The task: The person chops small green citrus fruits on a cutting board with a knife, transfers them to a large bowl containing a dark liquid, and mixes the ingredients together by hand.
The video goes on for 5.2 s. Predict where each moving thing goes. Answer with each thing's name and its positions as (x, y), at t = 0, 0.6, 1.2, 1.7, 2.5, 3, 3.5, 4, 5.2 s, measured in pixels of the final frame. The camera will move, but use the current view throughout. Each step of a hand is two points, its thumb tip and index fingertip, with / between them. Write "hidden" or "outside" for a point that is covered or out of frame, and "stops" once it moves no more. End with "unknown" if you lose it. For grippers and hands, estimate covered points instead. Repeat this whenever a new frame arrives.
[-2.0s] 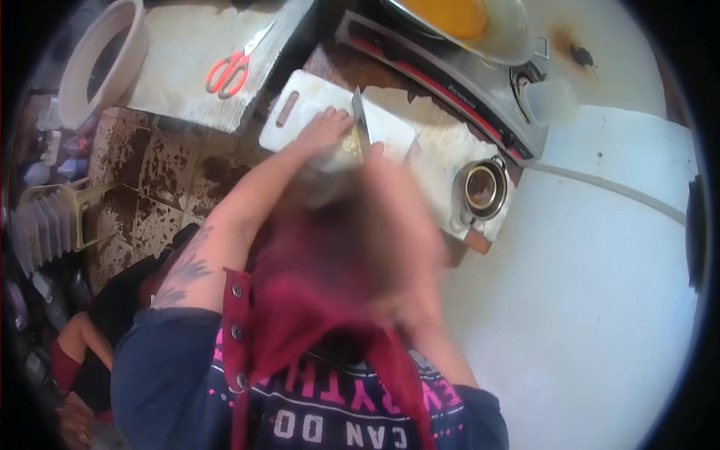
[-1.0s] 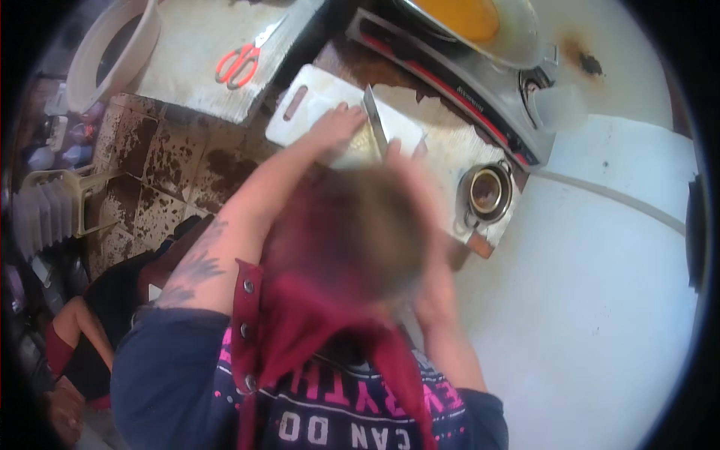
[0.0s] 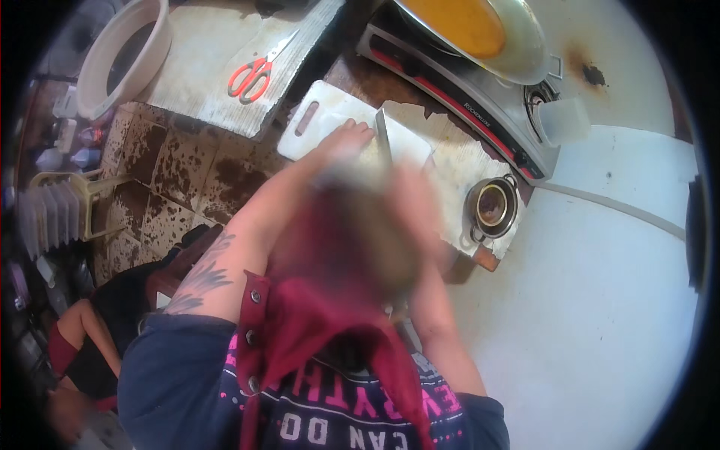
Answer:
steel cleaver: (384, 137) (378, 130) (374, 134) (372, 135) (361, 138) (358, 135) (396, 153) (387, 158) (376, 137)
chopped pale garlic pieces: (370, 156) (370, 156) (370, 156) (370, 156) (370, 156) (370, 156) (391, 157) hidden (377, 135)
left hand: (360, 146)/(367, 138) (359, 142)/(371, 134) (354, 146)/(362, 139) (349, 149)/(359, 143) (344, 148)/(352, 144) (330, 132)/(334, 127) (358, 179)/(370, 163) (370, 154)/(375, 138) (374, 138)/(375, 123)
right hand: (402, 174)/(406, 168) (375, 176)/(382, 167) (364, 177)/(374, 170) (360, 166)/(378, 162) (352, 185)/(363, 174) (354, 184)/(364, 173) (407, 188)/(404, 185) (417, 215)/(417, 201) (343, 182)/(346, 186)

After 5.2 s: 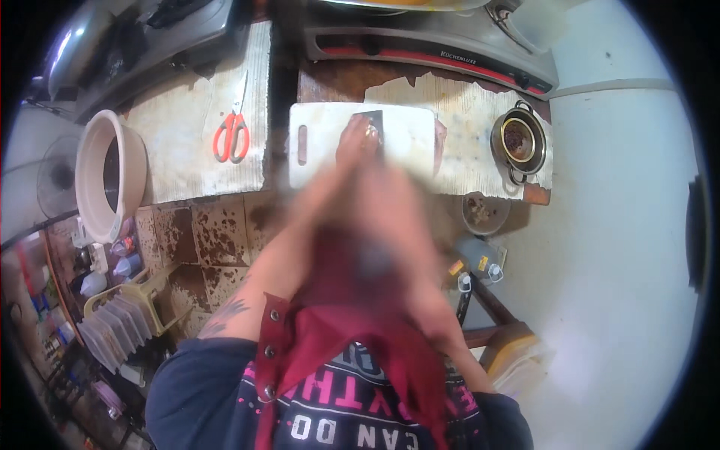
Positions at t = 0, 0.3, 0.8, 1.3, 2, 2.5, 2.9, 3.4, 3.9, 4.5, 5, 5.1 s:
steel cleaver: (372, 133) (232, 108) (200, 145) (407, 126) hidden hidden hidden hidden hidden hidden (123, 189) (123, 189)
chopped pale garlic pieces: (370, 132) (214, 114) (105, 191) (116, 182) stops
large pale pink plastic basin: (110, 175) (110, 175) (110, 175) (107, 181) (79, 198) hidden hidden hidden hidden (83, 188) stops
large clear container of brown sugar: hidden hidden hidden hidden (30, 256) (30, 256) (35, 257) (28, 267) (30, 266) (39, 251) (59, 240) (62, 238)
left hand: (371, 134)/(364, 120) (223, 109)/(210, 102) (70, 180)/(73, 181) (102, 168)/(99, 159) (68, 213)/(66, 205) (63, 258)/(62, 257) (38, 271)/(38, 270) (23, 276)/(29, 269) (33, 277)/(34, 274) (41, 267)/(41, 262) (56, 245)/(54, 237) (59, 243)/(57, 234)
right hand: (363, 190)/(368, 192) (248, 176)/(249, 164) (234, 199)/(234, 195) (393, 150)/(398, 154) (68, 153)/(68, 146) (29, 246)/(30, 242) (20, 260)/(21, 260) (16, 267)/(17, 270) (21, 268)/(23, 271) (53, 244)/(55, 242) (68, 226)/(72, 223) (70, 226)/(74, 226)

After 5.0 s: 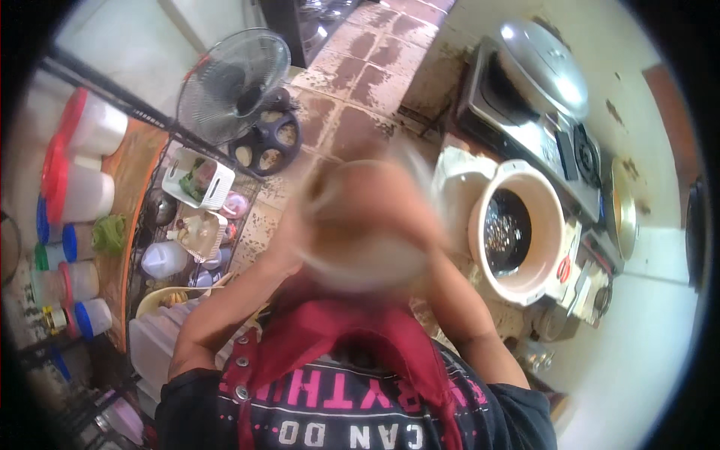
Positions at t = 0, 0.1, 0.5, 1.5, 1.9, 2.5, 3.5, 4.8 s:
large clear container of brown sugar: (362, 225) (376, 228) (394, 234) (424, 247) (432, 228) (426, 215) (400, 233) (414, 216)
left hand: (327, 220)/(318, 198) (340, 224)/(334, 201) (354, 244)/(352, 223) (404, 244)/(398, 222) (404, 233)/(396, 211) (398, 219)/(391, 203) (376, 231)/(369, 211) (385, 217)/(377, 198)
right hand: (357, 206)/(360, 205) (371, 212)/(371, 215) (371, 212)/(370, 217) (416, 232)/(411, 236) (479, 235)/(467, 240) (518, 248)/(516, 249) (409, 216)/(401, 224) (452, 244)/(451, 241)

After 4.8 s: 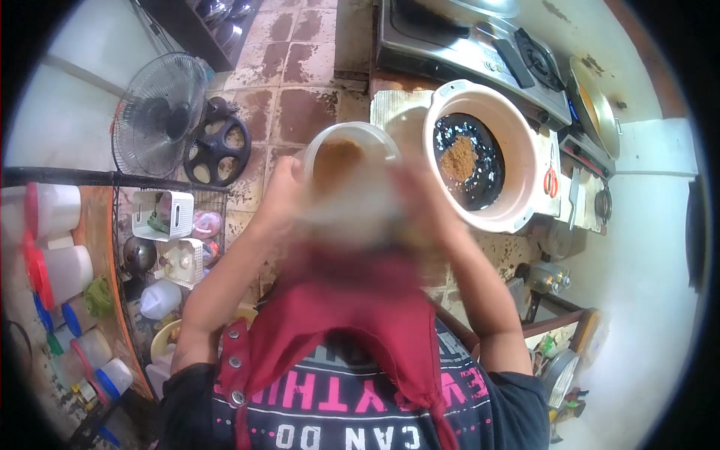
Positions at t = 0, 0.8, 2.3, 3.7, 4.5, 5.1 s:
large clear container of brown sugar: (351, 175) (365, 172) (346, 187) (259, 194) (59, 238) (57, 231)
red container lid: (31, 261) (31, 261) (31, 261) (31, 261) (23, 240) (37, 239)
left hand: (319, 187)/(307, 171) (334, 190)/(322, 170) (316, 203)/(302, 189) (234, 225)/(221, 216) (45, 252)/(53, 251) (90, 332)/(91, 336)
right hand: (395, 192)/(394, 189) (422, 176)/(412, 184) (321, 193)/(323, 200) (282, 196)/(273, 172) (25, 251)/(23, 250) (38, 214)/(33, 227)

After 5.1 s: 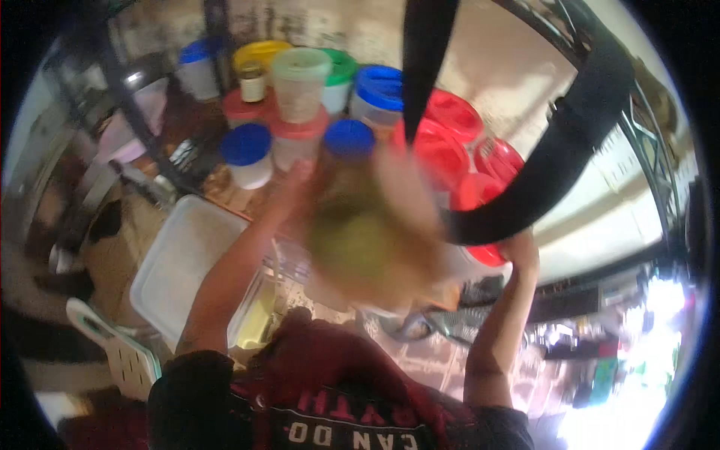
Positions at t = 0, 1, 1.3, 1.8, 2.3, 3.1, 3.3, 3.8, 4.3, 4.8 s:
small clear container of ground pepper: (349, 169) (331, 169) (340, 181) (304, 200) (301, 211) (313, 197) (310, 214) (361, 367) outside outside
small blue lid: (349, 138) (327, 135) (346, 150) (316, 186) (315, 193) (427, 144) (413, 146) (443, 211) (470, 289) (470, 289)
small metal spoon: hidden hidden hidden hidden hidden (325, 195) (319, 221) hidden hidden hidden
left hand: (316, 178)/(308, 166) (328, 153)/(323, 141) (326, 180)/(325, 172) (319, 219)/(299, 167) (315, 226)/(297, 175) (292, 209)/(296, 208) (282, 229)/(294, 217) (331, 373)/(358, 350) outside outside
right hand: (498, 218)/(490, 193) (320, 144)/(343, 113) (327, 158)/(367, 122) (301, 158)/(322, 150) (292, 166)/(307, 166) (437, 134)/(454, 150) (403, 176)/(408, 173) (362, 405)/(367, 399) outside outside

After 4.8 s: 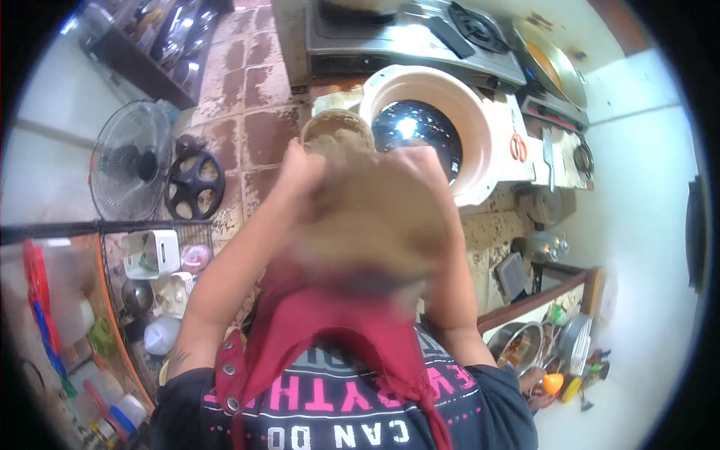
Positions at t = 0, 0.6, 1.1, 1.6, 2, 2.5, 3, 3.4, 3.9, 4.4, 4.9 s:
small clear container of ground pepper: (338, 142) (332, 144) (337, 140) (336, 143) (343, 146) (346, 152) (339, 157) (344, 153) (328, 164) (293, 181) (232, 194)
small metal spoon: hidden (436, 151) (346, 142) (397, 146) (430, 150) (428, 146) (398, 151) (375, 155) (447, 151) (449, 145) (302, 162)
left hand: (325, 161)/(324, 138) (314, 161)/(319, 148) (327, 155)/(325, 133) (323, 162)/(322, 141) (332, 162)/(334, 141) (334, 168)/(334, 143) (318, 175)/(314, 154) (331, 171)/(331, 150) (318, 185)/(319, 164) (285, 201)/(288, 181) (227, 225)/(226, 201)
right hand: (395, 162)/(387, 163) (452, 158)/(452, 159) (372, 168)/(372, 170) (365, 164)/(363, 166) (449, 169)/(445, 170) (443, 165)/(441, 166) (367, 173)/(364, 176) (402, 165)/(397, 168) (461, 158)/(458, 160) (458, 156)/(455, 158) (334, 158)/(334, 162)

